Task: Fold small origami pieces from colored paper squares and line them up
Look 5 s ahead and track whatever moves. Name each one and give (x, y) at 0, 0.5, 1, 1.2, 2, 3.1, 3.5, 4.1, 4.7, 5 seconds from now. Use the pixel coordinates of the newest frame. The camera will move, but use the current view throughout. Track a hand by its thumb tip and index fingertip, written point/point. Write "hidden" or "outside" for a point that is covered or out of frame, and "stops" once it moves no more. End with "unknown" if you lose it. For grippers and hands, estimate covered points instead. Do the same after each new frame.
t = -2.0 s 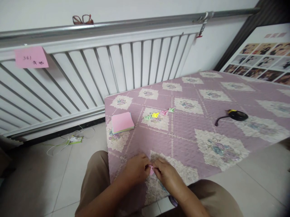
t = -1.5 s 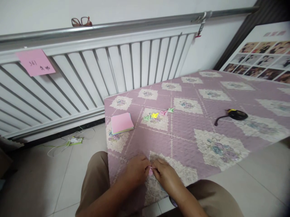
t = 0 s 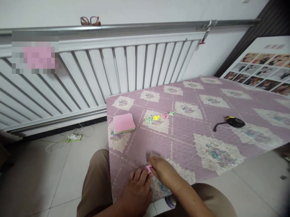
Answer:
left hand: (152, 191)/(153, 174) (150, 190)/(152, 175) (145, 178)/(149, 170) (147, 167)/(148, 169) (147, 171)/(147, 173) (146, 172)/(148, 173) (146, 180)/(151, 173) (146, 185)/(150, 173) (147, 169)/(147, 168) (148, 170)/(148, 167)
right hand: (153, 167)/(150, 168) (152, 169)/(149, 172) (153, 168)/(151, 171) (154, 168)/(152, 172) (154, 171)/(151, 175) (156, 177)/(148, 171) (157, 179)/(149, 171) (155, 183)/(150, 173) (155, 169)/(154, 168) (154, 169)/(154, 168)

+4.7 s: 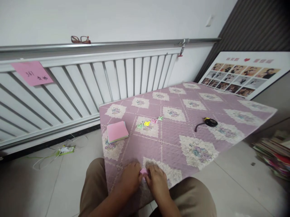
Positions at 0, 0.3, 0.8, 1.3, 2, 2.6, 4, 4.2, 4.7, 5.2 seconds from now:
pink origami piece: (144, 171) (143, 171) (142, 175) (138, 179) stops
left hand: (141, 173)/(141, 172) (141, 173)/(141, 170) (138, 173)/(139, 175) (136, 182)/(138, 182) (135, 179)/(134, 183) (136, 177)/(135, 182) (136, 175)/(133, 179) (136, 175)/(133, 179) (136, 177)/(133, 176) (137, 178)/(132, 178)
right hand: (147, 172)/(147, 170) (147, 172)/(147, 171) (143, 174)/(142, 176) (141, 181)/(139, 182) (139, 177)/(139, 182) (140, 177)/(142, 182) (140, 174)/(143, 180) (140, 174)/(142, 180) (140, 187)/(136, 178) (139, 189)/(136, 179)

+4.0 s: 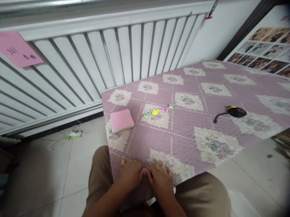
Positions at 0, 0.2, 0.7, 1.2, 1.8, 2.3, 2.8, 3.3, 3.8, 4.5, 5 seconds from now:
left hand: (143, 168)/(140, 173) (143, 169)/(139, 172) (143, 171)/(140, 170) (144, 173)/(139, 171) (141, 179)/(144, 172) unknown
right hand: (147, 168)/(150, 174) (147, 168)/(150, 174) (147, 182)/(143, 172) stops

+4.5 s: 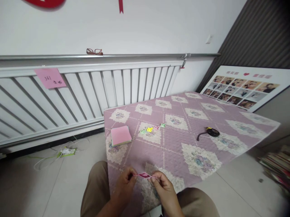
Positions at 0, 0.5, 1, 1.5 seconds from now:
pink origami piece: (144, 175) (142, 183) (139, 182) (144, 179)
left hand: (135, 176)/(136, 178) (134, 185)/(138, 185) (134, 184)/(139, 183) (136, 181)/(140, 181)
right hand: (151, 176)/(152, 180) (149, 183)/(146, 181) (144, 180)/(139, 178) (155, 175)/(152, 172)

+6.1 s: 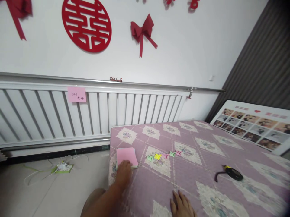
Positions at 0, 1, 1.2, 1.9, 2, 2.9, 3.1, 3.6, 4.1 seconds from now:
left hand: (130, 170)/(133, 167) (126, 166)/(126, 165) (126, 165)/(126, 165) (125, 162)/(124, 164) (126, 163)/(125, 164) (127, 166)/(126, 163) (127, 166)/(126, 164) (126, 160)/(124, 162) (126, 158)/(124, 162)

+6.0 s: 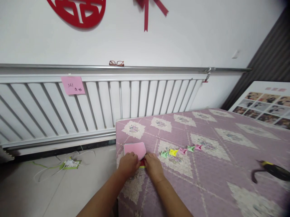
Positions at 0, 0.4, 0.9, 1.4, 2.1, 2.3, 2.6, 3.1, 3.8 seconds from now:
red paper square: (142, 162) (142, 163) (142, 161) (143, 157) (145, 159) (150, 167) (165, 200) outside outside
left hand: (139, 162)/(136, 161) (138, 161)/(136, 161) (134, 160)/(138, 156) (132, 156)/(137, 151) (134, 159)/(138, 154) (135, 161)/(139, 159) (134, 174)/(142, 168) outside outside
right hand: (145, 158)/(143, 161) (146, 159)/(143, 160) (145, 160)/(142, 162) (148, 162)/(147, 163) (152, 164)/(148, 164) (163, 174)/(158, 172) outside/(180, 216) outside outside

